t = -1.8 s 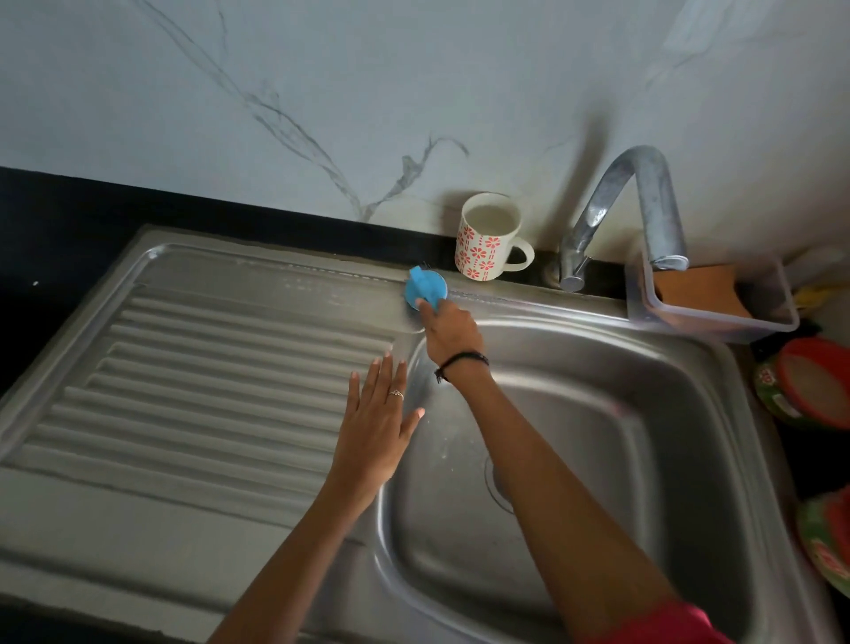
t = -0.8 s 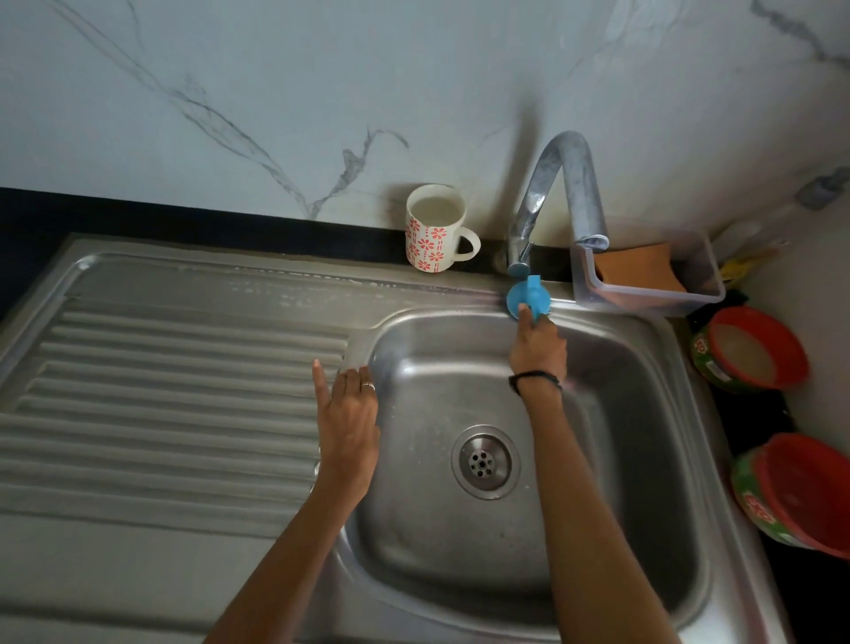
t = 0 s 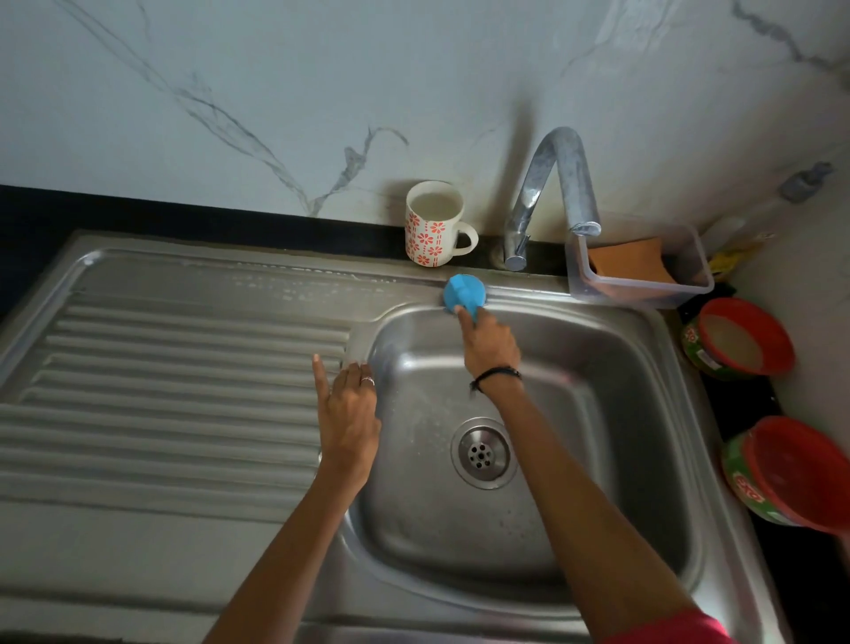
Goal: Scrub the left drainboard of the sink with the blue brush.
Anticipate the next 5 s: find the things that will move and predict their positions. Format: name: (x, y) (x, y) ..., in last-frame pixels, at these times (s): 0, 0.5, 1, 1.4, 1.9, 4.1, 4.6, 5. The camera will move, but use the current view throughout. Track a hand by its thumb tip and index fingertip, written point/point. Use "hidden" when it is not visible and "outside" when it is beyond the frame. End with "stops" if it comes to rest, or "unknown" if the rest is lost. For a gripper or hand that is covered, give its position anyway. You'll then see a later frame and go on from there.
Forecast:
blue dish brush: (465, 295) (509, 293) (520, 309) (674, 331) (761, 320) (565, 292) (556, 297) (550, 299)
clear plastic container with orange pad: (639, 266) (639, 266) (639, 266) (639, 266) (639, 266) (659, 221) (689, 226) (680, 221)
left hand: (346, 426)/(355, 382) (346, 428)/(358, 383) (344, 436)/(357, 386) (425, 391)/(446, 357) (583, 295)/(595, 249) (584, 226)/(582, 217) (624, 223)/(628, 215) (612, 223)/(618, 214)
right hand: (462, 304)/(477, 312) (516, 305)/(521, 316) (517, 317)/(521, 341) (678, 349)/(672, 354) (772, 330)/(762, 341) (566, 301)/(561, 312) (560, 304)/(557, 315) (548, 308)/(550, 318)

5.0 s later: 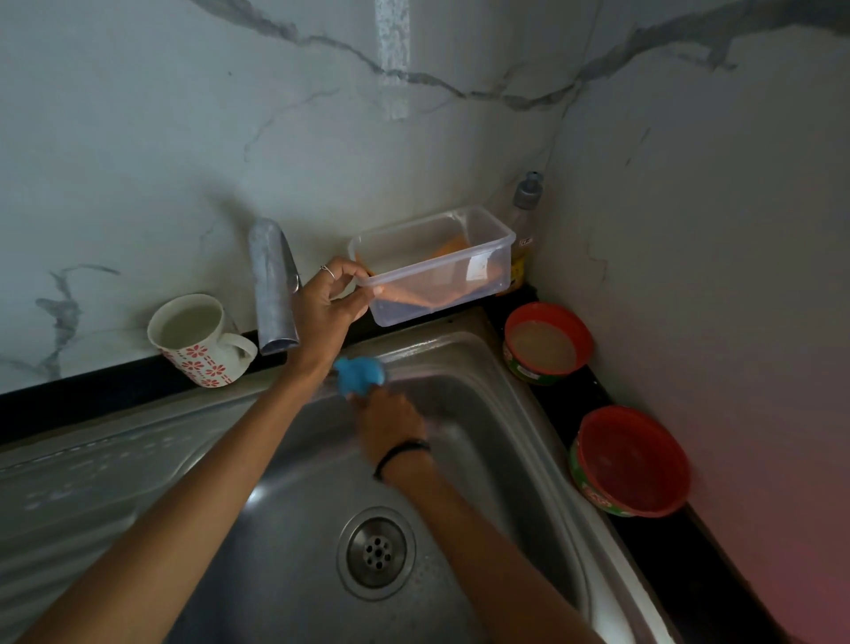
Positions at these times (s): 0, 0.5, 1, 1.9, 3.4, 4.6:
blue dish brush: (360, 376) (402, 358) (485, 369) (561, 329) (503, 393) (606, 622)
clear plastic container with orange pad: (433, 266) (430, 271) (428, 292) (436, 306) (436, 316) (436, 316)
left hand: (372, 288)/(369, 281) (375, 292)/(372, 287) (381, 311)/(385, 309) (399, 340)/(397, 338) outside outside
right hand: (356, 390)/(372, 392) (398, 367)/(409, 377) (478, 379)/(492, 387) (569, 334)/(566, 341) (497, 412)/(517, 410) outside/(618, 641)

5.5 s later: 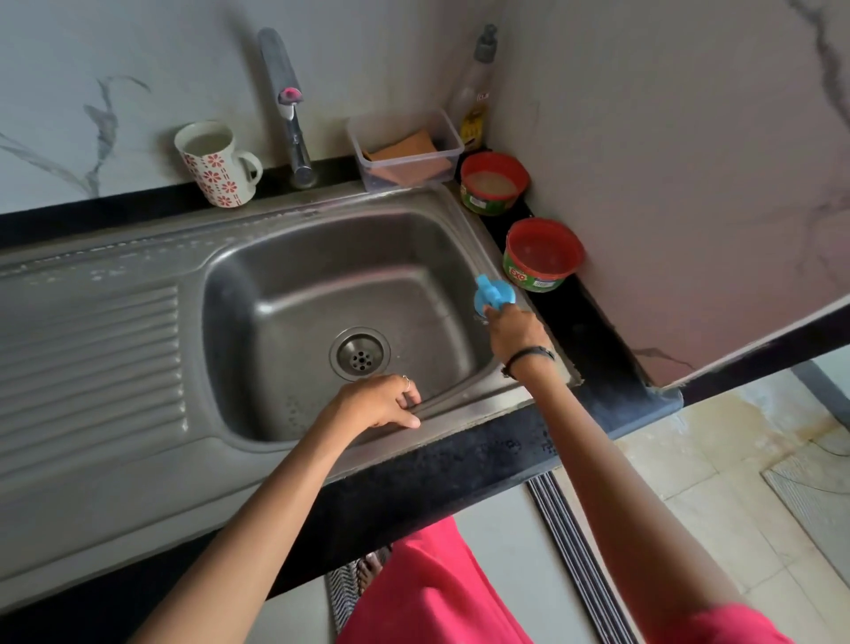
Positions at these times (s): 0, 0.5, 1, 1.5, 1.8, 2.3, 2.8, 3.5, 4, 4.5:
blue dish brush: (494, 296) (493, 368) (499, 378) (481, 376) (484, 367) (436, 392) (385, 425) (382, 405) (316, 422) (249, 434)
left hand: (419, 421)/(418, 400) (420, 422)/(417, 400) (419, 422)/(414, 402) (420, 421)/(413, 399) (406, 424)/(395, 396) (368, 440)/(353, 410) (329, 450)/(319, 429) (256, 527)/(249, 495) (257, 514)/(244, 474) (217, 532)/(190, 489)
right hand: (490, 303)/(501, 316) (488, 375)/(495, 393) (501, 389)/(508, 402) (482, 386)/(490, 396) (480, 377)/(488, 385) (435, 403)/(446, 414) (383, 442)/(399, 451) (401, 421)/(384, 401) (316, 440)/(323, 429) (258, 458)/(255, 443)

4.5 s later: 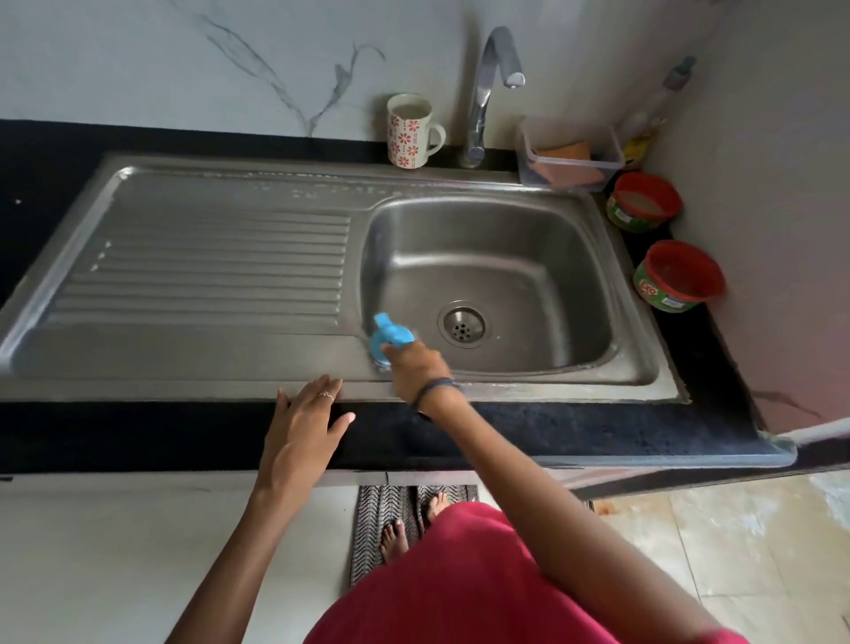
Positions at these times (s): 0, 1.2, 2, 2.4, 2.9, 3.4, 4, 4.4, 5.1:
blue dish brush: (390, 340) (402, 368) (406, 338) (637, 222) (651, 184) (665, 161) (450, 275) (400, 352) (342, 362)
left hand: (347, 406)/(334, 367) (348, 413)/(333, 380) (350, 399)/(336, 367) (494, 304)/(489, 277) (629, 227)/(622, 203) (621, 235)/(614, 188) (399, 320)/(354, 291) (323, 413)/(267, 395) (326, 419)/(248, 406)
right hand: (395, 359)/(389, 351) (410, 386)/(403, 375) (407, 341)/(409, 369) (636, 224)/(639, 243) (658, 183)/(653, 197) (676, 159)/(670, 183) (467, 275)/(483, 293) (417, 352)/(433, 361) (355, 357)/(368, 370)

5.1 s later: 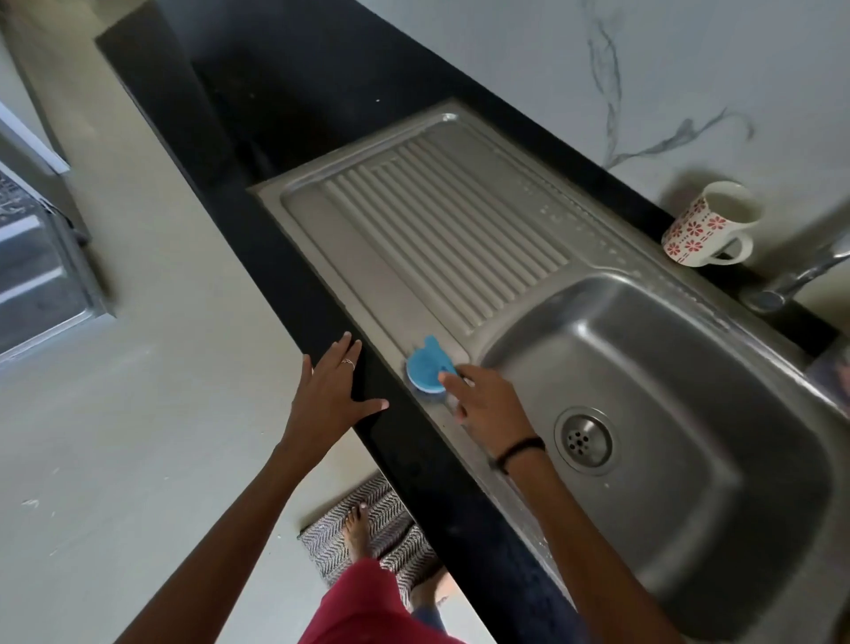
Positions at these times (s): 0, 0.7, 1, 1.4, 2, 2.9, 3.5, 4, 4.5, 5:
blue dish brush: (430, 367) (390, 326) (415, 351) (340, 271) (313, 227) (291, 201) (267, 178) (259, 171) (253, 162) (292, 156)
left hand: (387, 393)/(354, 333) (348, 351)/(321, 290) (343, 346)/(322, 285) (318, 313)/(295, 259) (314, 292)/(287, 242) (279, 231)/(270, 176) (252, 205)/(266, 162) (245, 198)/(262, 171) (248, 198)/(264, 174) (273, 187)/(292, 139)
right hand: (442, 373)/(443, 393) (395, 327)/(402, 342) (419, 356)/(422, 368) (346, 273)/(354, 283) (319, 222)/(328, 241) (294, 201)/(302, 212) (267, 175)/(279, 189) (254, 167)/(270, 181) (246, 158)/(266, 172) (287, 152)/(303, 181)

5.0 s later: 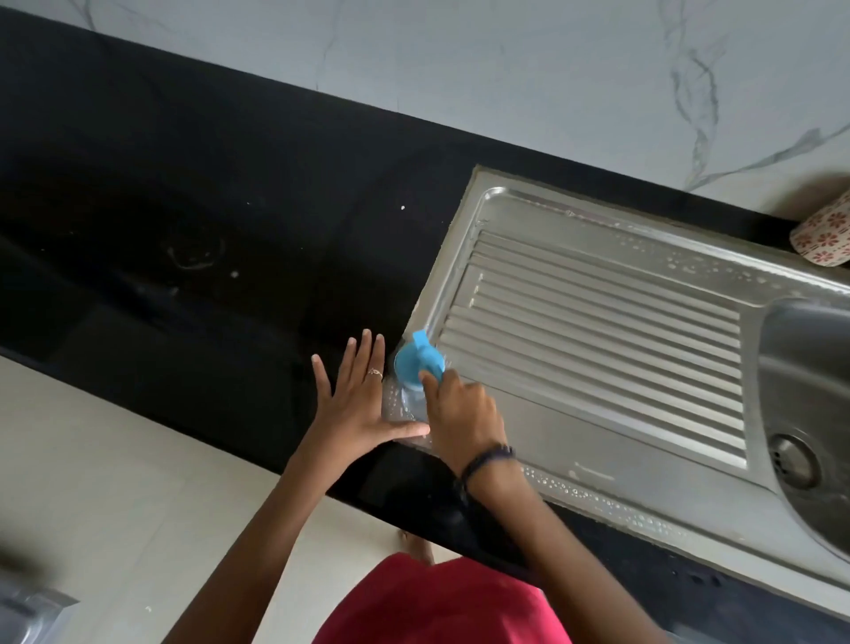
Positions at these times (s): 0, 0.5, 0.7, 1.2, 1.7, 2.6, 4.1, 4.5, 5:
blue dish brush: (418, 361) (442, 314) (464, 250) (473, 210) (479, 209) (495, 189) (730, 269) outside outside
left hand: (442, 427)/(379, 327) (440, 357)/(404, 289) (443, 341)/(412, 283) (454, 313)/(427, 260) (452, 310)/(432, 249) (465, 302)/(438, 247) (621, 284)/(631, 254) outside outside
right hand: (427, 366)/(441, 381) (455, 321)/(461, 335) (478, 263)/(476, 261) (478, 214)/(481, 226) (485, 215)/(489, 225) (497, 197)/(507, 206) (736, 272)/(740, 299) outside outside

